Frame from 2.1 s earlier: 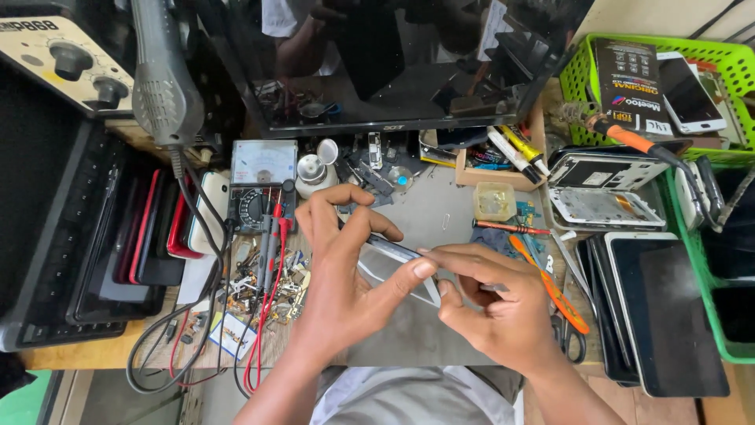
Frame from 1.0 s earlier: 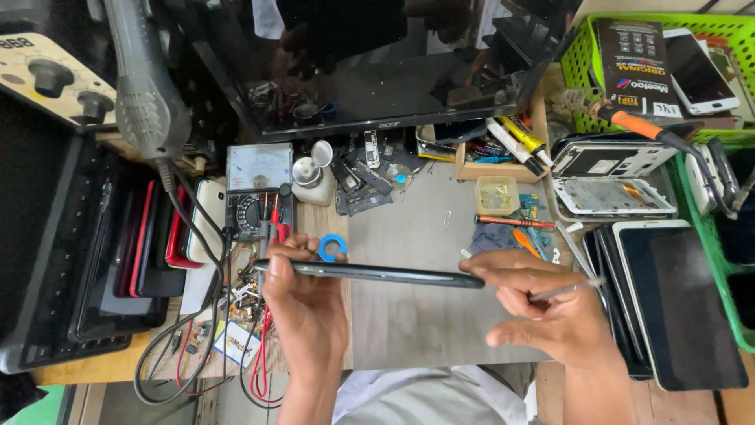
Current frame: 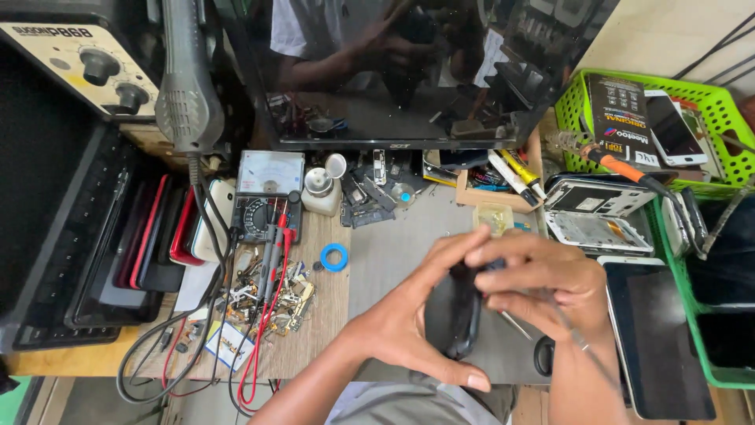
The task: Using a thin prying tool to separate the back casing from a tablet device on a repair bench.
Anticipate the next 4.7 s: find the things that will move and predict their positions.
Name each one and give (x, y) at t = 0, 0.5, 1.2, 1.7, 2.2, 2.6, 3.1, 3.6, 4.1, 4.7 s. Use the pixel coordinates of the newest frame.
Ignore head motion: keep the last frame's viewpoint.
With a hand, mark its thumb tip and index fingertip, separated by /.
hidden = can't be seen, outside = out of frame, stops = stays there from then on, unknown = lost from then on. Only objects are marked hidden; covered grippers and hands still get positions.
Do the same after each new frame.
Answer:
white tablet with dark back casing: (455, 309) (413, 285) (400, 281) (393, 274) (398, 269) (409, 283) (425, 292) (438, 292) (406, 274) (363, 282)
thin metal prying tool: (580, 342) (619, 315) (601, 356) (528, 371) (548, 371) (606, 344) (595, 371) (629, 346) (623, 366) (497, 261)
left hand: (478, 381)/(484, 231) (483, 321)/(409, 246) (464, 297)/(390, 240) (456, 282)/(393, 238) (468, 290)/(403, 236) (489, 315)/(416, 243) (495, 311)/(441, 258) (507, 320)/(453, 263) (463, 292)/(412, 230) (275, 281)/(290, 271)
right hand: (488, 302)/(484, 282) (648, 317)/(560, 304) (490, 332)/(501, 332) (472, 346)/(481, 334) (474, 341)/(476, 327) (493, 334)/(509, 326) (519, 351)/(518, 348) (536, 340)/(551, 329) (588, 350)/(608, 334) (456, 323)/(471, 282)

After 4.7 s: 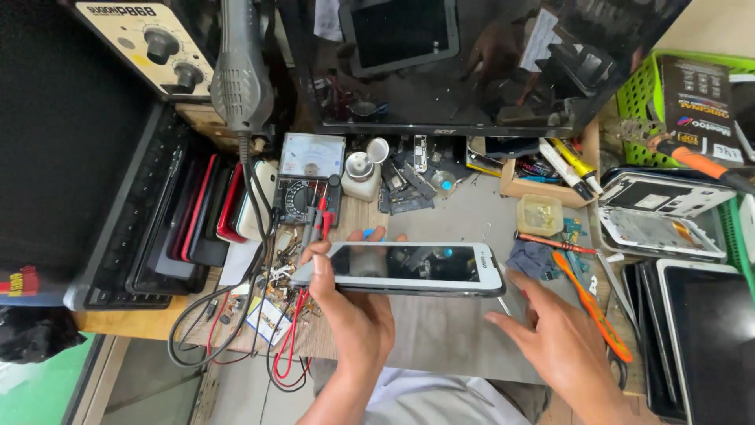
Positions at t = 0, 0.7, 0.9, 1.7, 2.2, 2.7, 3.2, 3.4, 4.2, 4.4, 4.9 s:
white tablet with dark back casing: (401, 267) (531, 269) (477, 286) (471, 259) (467, 258) (469, 268) (479, 281) (481, 284) (507, 302) (516, 306) (525, 302)
left hand: (315, 260)/(329, 252) (491, 382)/(463, 244) (481, 365)/(487, 217) (483, 318)/(467, 201) (478, 317)/(461, 197) (495, 327)/(439, 188) (494, 327)/(447, 202) (495, 328)/(452, 206) (511, 327)/(483, 227) (518, 323)/(492, 232) (517, 314)/(519, 235)
right hand: (492, 316)/(510, 275) (501, 335)/(570, 204) (477, 368)/(491, 231) (507, 311)/(508, 271) (498, 310)/(499, 273) (507, 320)/(507, 293) (529, 336)/(521, 323) (531, 340)/(528, 325) (560, 355)/(563, 345) (571, 355)/(569, 322) (579, 364)/(562, 312)

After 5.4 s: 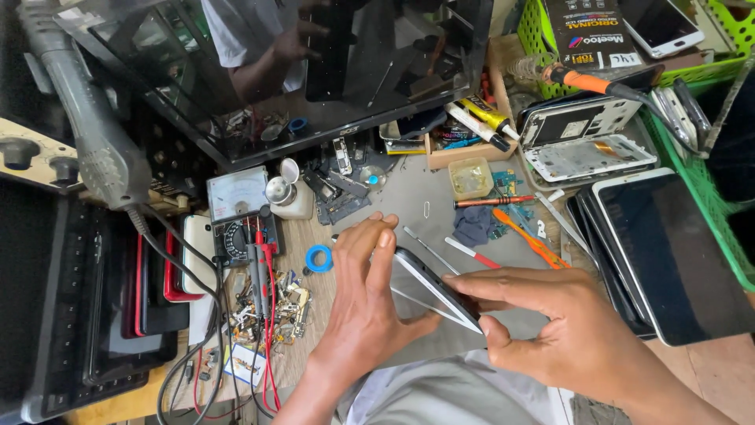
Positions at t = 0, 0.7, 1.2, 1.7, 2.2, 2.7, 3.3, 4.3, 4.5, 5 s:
white tablet with dark back casing: (431, 290) (426, 293) (429, 293) (426, 292) (404, 281) (406, 274) (411, 277) (401, 296) (392, 292) (350, 307)
left hand: (442, 296)/(388, 237) (441, 295)/(382, 243) (449, 298)/(400, 251) (451, 301)/(412, 252) (423, 286)/(444, 275) (385, 281)/(454, 285) (446, 295)/(467, 297) (330, 255)/(337, 226) (322, 255)/(325, 227) (318, 257)/(330, 235)
right hand: (481, 323)/(453, 281) (487, 329)/(429, 278) (479, 311)/(443, 269) (468, 309)/(432, 264) (486, 312)/(459, 286) (486, 323)/(464, 297) (487, 334)/(469, 310) (478, 357)/(464, 304) (471, 354)/(451, 305) (445, 321)/(434, 264)

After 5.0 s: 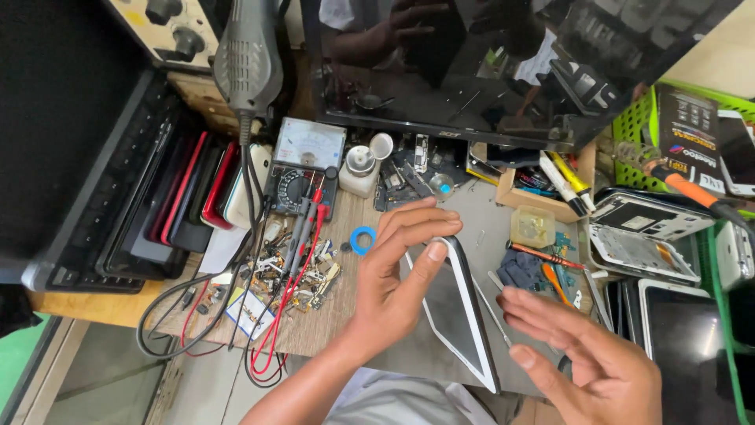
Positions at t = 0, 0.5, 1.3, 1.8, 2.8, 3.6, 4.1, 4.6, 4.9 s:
white tablet with dark back casing: (454, 309) (464, 275) (524, 350) (500, 336) (471, 318) (470, 307) (476, 308) (481, 311) (489, 315)
left hand: (439, 248)/(455, 231) (514, 331)/(437, 230) (552, 404)/(520, 315) (483, 337)/(453, 269) (492, 324)/(458, 278) (492, 317)/(457, 269) (516, 338)/(458, 264) (517, 336)/(461, 261) (519, 336)/(466, 263)
right hand: (513, 355)/(521, 297) (503, 345)/(537, 307) (536, 395)/(564, 341) (543, 388)/(546, 363) (551, 401)/(523, 364) (556, 386)/(579, 399) (550, 386)/(581, 391) (549, 387)/(535, 359) (556, 392)/(534, 354)

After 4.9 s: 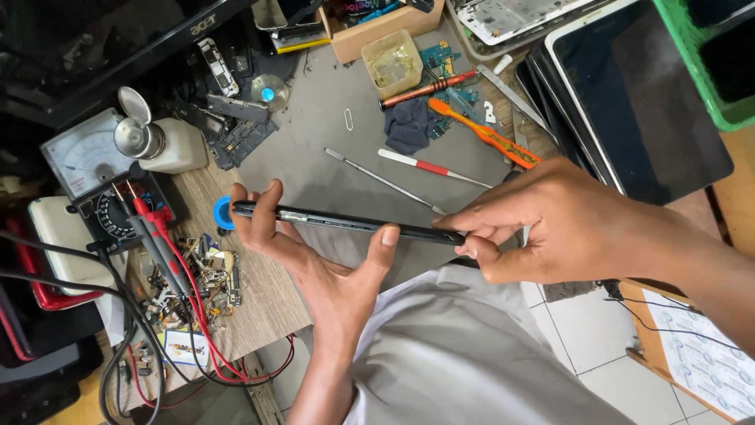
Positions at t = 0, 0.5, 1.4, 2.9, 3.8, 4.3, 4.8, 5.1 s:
white tablet with dark back casing: (348, 224) (346, 223) (363, 219) (357, 206) (348, 202) (359, 213) (367, 216) (365, 217)
left hand: (387, 229)/(276, 189) (389, 227)/(279, 187) (396, 233)/(284, 190) (397, 211)/(294, 170) (464, 258)/(424, 232) (441, 238)/(430, 240) (467, 243)/(432, 239) (465, 237)/(433, 238)
right hand: (476, 250)/(433, 226) (474, 243)/(435, 229) (476, 264)/(436, 234) (474, 240)/(427, 228) (479, 221)/(478, 230) (462, 234)/(465, 241) (488, 237)/(445, 230) (480, 243)/(445, 228)

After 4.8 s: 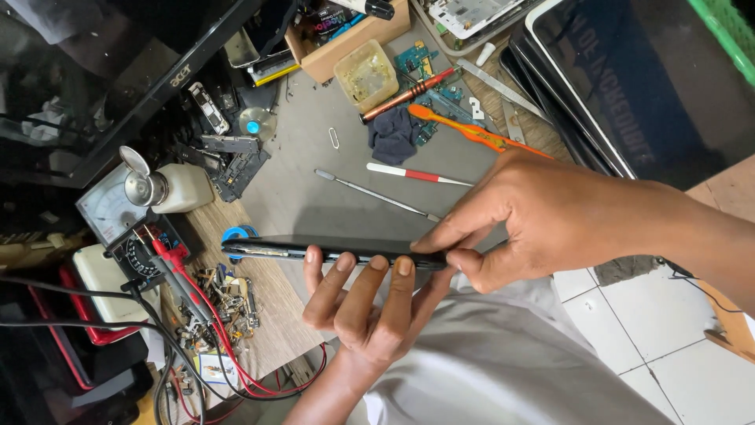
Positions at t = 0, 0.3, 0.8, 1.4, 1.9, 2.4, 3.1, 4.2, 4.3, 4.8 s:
white tablet with dark back casing: (336, 251) (335, 252) (333, 255) (338, 251) (351, 257) (251, 295) (259, 274) (187, 262) (164, 264) (144, 266)
left hand: (450, 264)/(403, 268) (448, 259)/(404, 267) (449, 272)/(406, 272) (448, 272)/(413, 268) (464, 267)/(395, 274) (250, 308)/(181, 258) (234, 293)/(157, 257) (103, 245)/(92, 236) (79, 239)/(76, 228) (66, 252)/(23, 221)
right hand: (463, 261)/(416, 258) (455, 269)/(418, 255) (459, 274)/(409, 252) (447, 265)/(418, 245) (441, 271)/(425, 246) (320, 339)/(282, 288) (365, 255)/(326, 233) (292, 261)/(233, 201) (253, 272)/(191, 215) (282, 268)/(279, 200)

